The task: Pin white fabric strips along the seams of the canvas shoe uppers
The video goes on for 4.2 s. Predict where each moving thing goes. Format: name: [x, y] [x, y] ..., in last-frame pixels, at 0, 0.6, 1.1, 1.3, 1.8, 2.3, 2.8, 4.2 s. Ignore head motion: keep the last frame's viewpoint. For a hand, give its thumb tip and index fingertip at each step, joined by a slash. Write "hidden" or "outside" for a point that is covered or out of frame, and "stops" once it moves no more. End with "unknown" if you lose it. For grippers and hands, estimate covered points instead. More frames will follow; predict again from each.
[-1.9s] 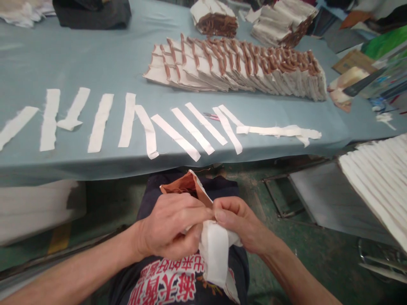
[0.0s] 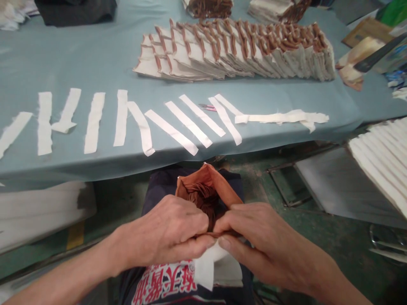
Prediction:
canvas shoe upper with brown lining: [209, 195] [207, 215] [237, 224] [241, 216] [244, 217] [228, 218] [210, 223] [208, 230]
white fabric strip: [205, 269] [206, 265] [206, 260] [207, 258] [211, 270] hidden hidden hidden
left hand: [212, 236]/[191, 249] outside outside [216, 213]/[222, 217] [242, 198]/[226, 200] [225, 202]/[218, 209] [214, 257]/[219, 278] [206, 215]/[191, 219]
right hand: [217, 231]/[220, 245] [245, 254]/[242, 244] [324, 225]/[290, 222] [302, 297]/[293, 256] [153, 236]/[178, 217] [175, 301]/outside [239, 226]/[220, 205] [207, 206]/[215, 211]

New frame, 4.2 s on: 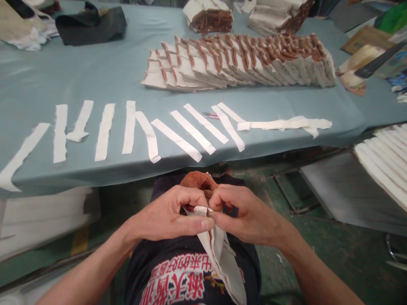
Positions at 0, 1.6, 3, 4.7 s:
canvas shoe upper with brown lining: [215, 237] [164, 195] [173, 196] [195, 224]
white fabric strip: [150, 136] [150, 136] [138, 131] [234, 186]
left hand: [214, 223]/[198, 226] [172, 195]/[171, 215] [169, 159]/[174, 162] [201, 180]/[213, 170]

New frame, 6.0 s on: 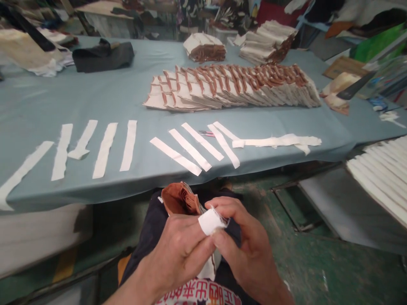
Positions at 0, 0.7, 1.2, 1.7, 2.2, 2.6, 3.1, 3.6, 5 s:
canvas shoe upper with brown lining: [188, 208] [174, 207] [182, 203] [193, 225] [184, 230] [176, 219] [164, 214] [164, 213] [161, 218]
white fabric strip: hidden [151, 202] [156, 200] [161, 200] [157, 206] hidden hidden hidden hidden
white fabric strip: [212, 222] [197, 210] [210, 205] [224, 205] [205, 243] [205, 234] [191, 225] [193, 219] [187, 233]
left hand: [214, 233]/[212, 249] [201, 223]/[199, 237] [213, 224]/[210, 228] [199, 228]/[203, 221] [188, 234]/[187, 246] [188, 227]/[192, 237] [179, 224]/[190, 224] [180, 220]/[189, 215] [171, 226]/[177, 233]
right hand: [216, 227]/[214, 223] [209, 223]/[205, 215] [210, 211]/[207, 208] [224, 196]/[220, 207] [206, 236]/[205, 258] [198, 228]/[199, 243] [189, 217]/[191, 231] [190, 210]/[191, 225] [180, 221]/[180, 226]

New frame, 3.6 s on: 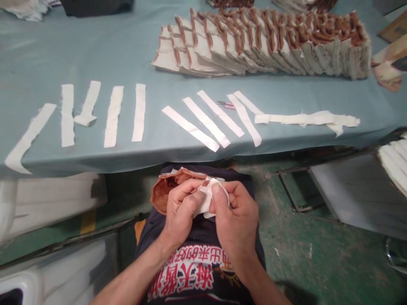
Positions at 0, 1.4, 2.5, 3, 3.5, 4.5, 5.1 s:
canvas shoe upper with brown lining: [184, 185] [184, 190] [193, 191] [187, 195] [195, 210] [197, 214] [198, 204]
white fabric strip: [215, 193] [213, 206] [208, 217] [209, 233] [218, 241] [205, 272] [206, 254]
left hand: [200, 193]/[209, 189] [195, 198]/[200, 205] [195, 193]/[196, 211] [189, 204]/[191, 220] [203, 203]/[201, 217] [200, 219]/[193, 229] [196, 213]/[201, 219]
right hand: [215, 183]/[214, 198] [206, 194]/[206, 199] [208, 193]/[207, 204] [197, 203]/[206, 208] [206, 197]/[215, 206] [198, 227]/[231, 227] [210, 207]/[221, 216]

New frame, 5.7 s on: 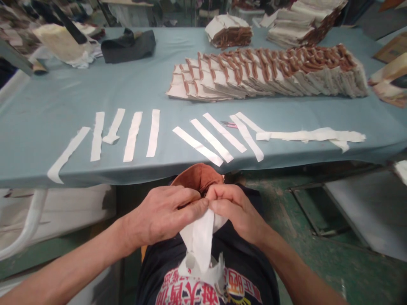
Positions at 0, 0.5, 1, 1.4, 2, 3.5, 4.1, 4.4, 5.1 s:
canvas shoe upper with brown lining: [198, 208] [196, 211] [192, 212] [204, 220] [230, 229] [219, 255] [215, 248] [206, 245] [213, 247]
white fabric strip: [203, 244] [205, 258] [197, 255] [210, 277] [232, 273] [200, 304] [202, 300] [194, 292] [201, 288]
left hand: [195, 208]/[208, 209] [194, 211]/[188, 223] [191, 205]/[185, 215] [213, 229]/[193, 237] [248, 229]/[203, 232] [213, 240]/[183, 245] [210, 260]/[174, 252] [203, 247]/[173, 243] [206, 235]/[178, 234]
right hand: [210, 206]/[217, 217] [216, 219]/[215, 228] [211, 218]/[212, 231] [220, 224]/[224, 237] [240, 229]/[246, 241] [224, 236]/[237, 241] [218, 212]/[239, 242] [203, 216]/[233, 240] [227, 217]/[230, 235]

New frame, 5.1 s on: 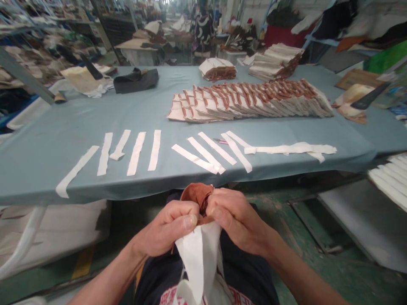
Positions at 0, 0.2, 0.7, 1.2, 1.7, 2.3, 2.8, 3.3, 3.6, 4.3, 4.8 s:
canvas shoe upper with brown lining: [203, 233] [204, 235] [194, 238] [262, 264] [220, 230] [233, 215] [256, 231] [237, 235] [240, 240] [234, 261] [232, 252]
white fabric strip: [194, 263] [187, 267] [159, 240] [210, 244] [229, 225] [223, 204] [237, 247] [201, 241] [188, 237] hidden hidden
left hand: [196, 219]/[177, 230] [188, 226]/[165, 231] [164, 193]/[153, 210] [227, 192]/[199, 202] [237, 185]/[210, 198] [223, 177]/[206, 191] [250, 218]/[214, 221] [222, 215]/[194, 215] [215, 209]/[202, 214] [247, 213]/[252, 227] [237, 216]/[230, 223]
right hand: [212, 206]/[218, 228] [233, 190]/[220, 213] [219, 213]/[228, 217] [296, 188]/[284, 191] [253, 200]/[248, 191] [265, 301]/[252, 290] [275, 189]/[246, 181] [267, 213]/[259, 213] [274, 212]/[282, 224] [270, 216]/[279, 227] [252, 226]/[266, 227]

